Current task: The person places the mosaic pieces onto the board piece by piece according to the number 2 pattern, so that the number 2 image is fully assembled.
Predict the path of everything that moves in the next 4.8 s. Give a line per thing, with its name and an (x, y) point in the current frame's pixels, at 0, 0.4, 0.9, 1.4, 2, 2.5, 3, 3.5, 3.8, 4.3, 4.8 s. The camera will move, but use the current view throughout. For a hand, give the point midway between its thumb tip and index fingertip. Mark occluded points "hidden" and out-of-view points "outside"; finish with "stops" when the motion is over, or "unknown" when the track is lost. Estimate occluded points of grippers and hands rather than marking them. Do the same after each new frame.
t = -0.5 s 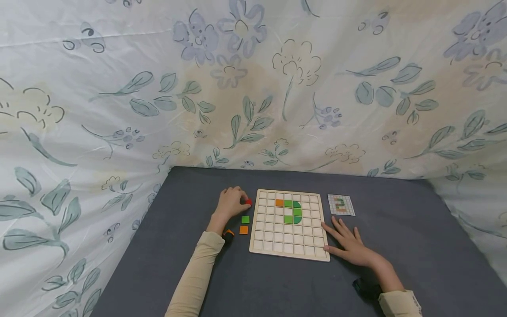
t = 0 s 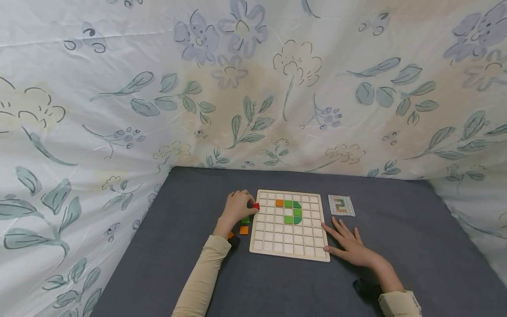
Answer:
red quarter-circle tile: (256, 205) (262, 207) (270, 210) (275, 215) (280, 218) stops
left hand: (258, 209) (264, 211) (272, 214) (278, 218) (282, 220) (282, 220) (281, 221) (280, 220) (276, 219) (265, 214) (256, 215)

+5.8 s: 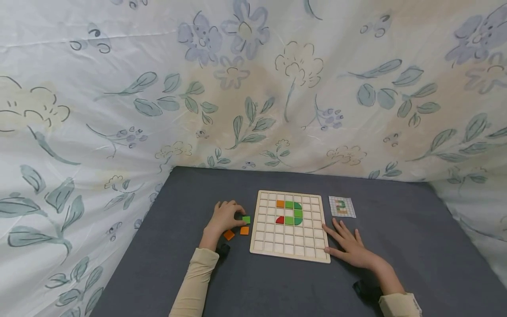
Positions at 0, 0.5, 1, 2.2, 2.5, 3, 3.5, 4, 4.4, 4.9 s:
green square tile: (246, 219) (247, 220) (248, 217) (271, 226) (273, 227) (279, 228) stops
left hand: (247, 221) (245, 221) (248, 218) (271, 227) (273, 228) (279, 228) (281, 229) (281, 229) (279, 229) (273, 229)

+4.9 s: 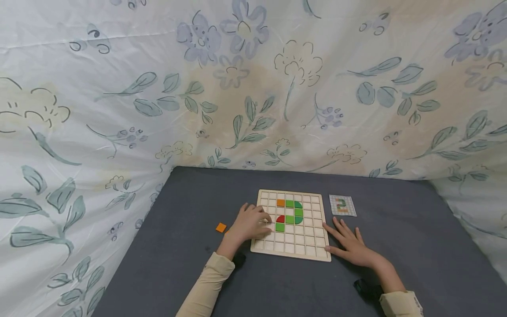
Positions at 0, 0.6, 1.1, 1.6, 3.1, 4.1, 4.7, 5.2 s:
orange square tile: (220, 227) (220, 227) hidden hidden (221, 228) (227, 223) (240, 221) (249, 223)
left hand: (273, 228) (262, 227) (252, 226) (241, 227) (222, 229) (227, 225) (240, 224) (249, 225)

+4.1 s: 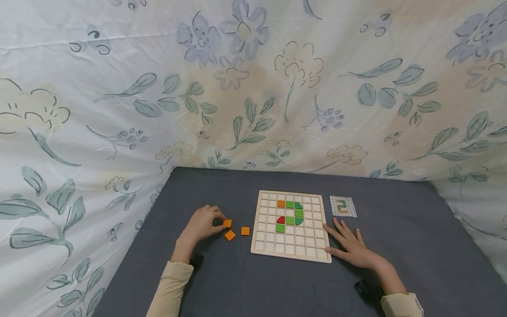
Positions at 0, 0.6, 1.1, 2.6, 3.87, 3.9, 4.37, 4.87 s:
orange square tile: (227, 224) (240, 222) (249, 224) (275, 233) (280, 238) stops
left hand: (227, 226) (240, 226) (249, 226) (275, 235) (280, 240) stops

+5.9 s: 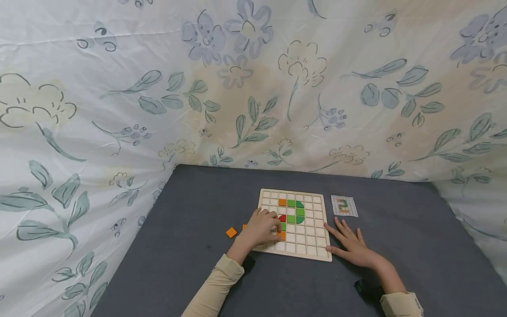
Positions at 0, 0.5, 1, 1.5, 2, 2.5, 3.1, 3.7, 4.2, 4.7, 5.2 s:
orange square tile: (231, 232) (231, 232) (231, 232) (231, 232) (231, 232) (231, 232) (231, 232) (233, 231) (240, 228) (250, 228) (258, 229)
left hand: (282, 237) (277, 234) (267, 232) (255, 228) (246, 229) (237, 232) (233, 234) (233, 234) (240, 231) (250, 232) (258, 233)

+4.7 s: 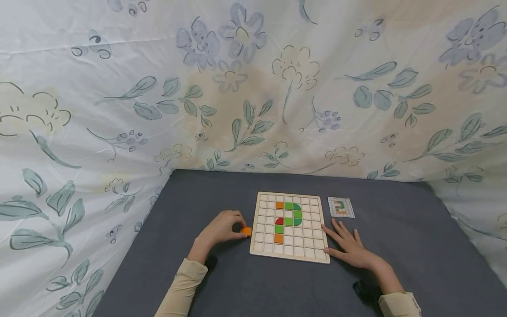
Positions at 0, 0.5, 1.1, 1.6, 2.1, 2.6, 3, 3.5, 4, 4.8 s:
orange square tile: (247, 231) (255, 232) (265, 234) (274, 236) (281, 238) (287, 239) stops
left hand: (248, 235) (256, 236) (265, 237) (275, 239) (282, 241) (288, 243) (289, 242) (290, 242) (285, 240) (266, 233)

